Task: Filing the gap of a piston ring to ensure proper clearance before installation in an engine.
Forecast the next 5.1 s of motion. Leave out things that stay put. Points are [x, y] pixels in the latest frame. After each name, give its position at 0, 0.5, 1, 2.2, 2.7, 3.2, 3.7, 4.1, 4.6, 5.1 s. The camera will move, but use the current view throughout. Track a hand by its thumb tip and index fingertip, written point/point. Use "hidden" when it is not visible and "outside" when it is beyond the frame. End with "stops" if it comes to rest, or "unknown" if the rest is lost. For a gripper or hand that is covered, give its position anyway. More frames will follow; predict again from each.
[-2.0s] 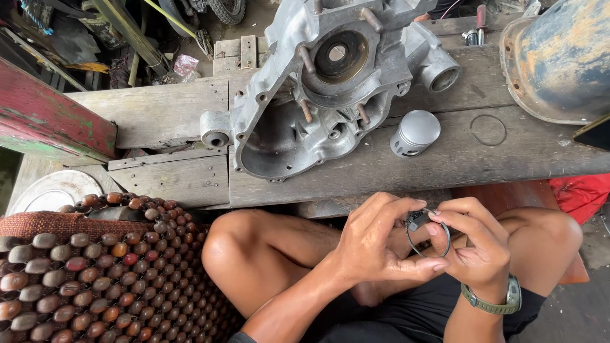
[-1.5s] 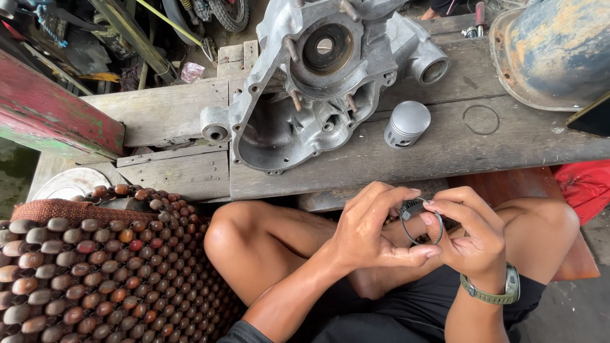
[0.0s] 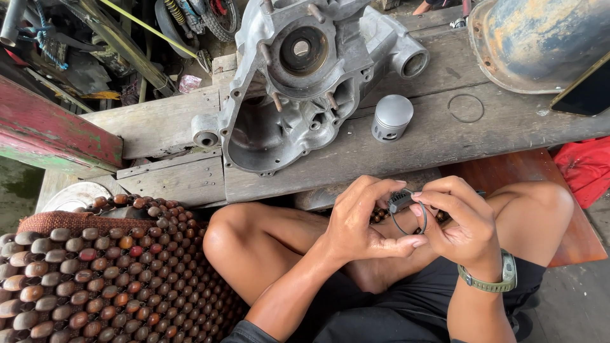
left hand: [424, 234]/[399, 184] [428, 238]/[405, 184] [431, 237]/[407, 183] [430, 233]/[411, 179] stops
right hand: [414, 206]/[417, 198] [419, 201]/[417, 201] [426, 199]/[420, 199] [429, 198]/[423, 199] stops

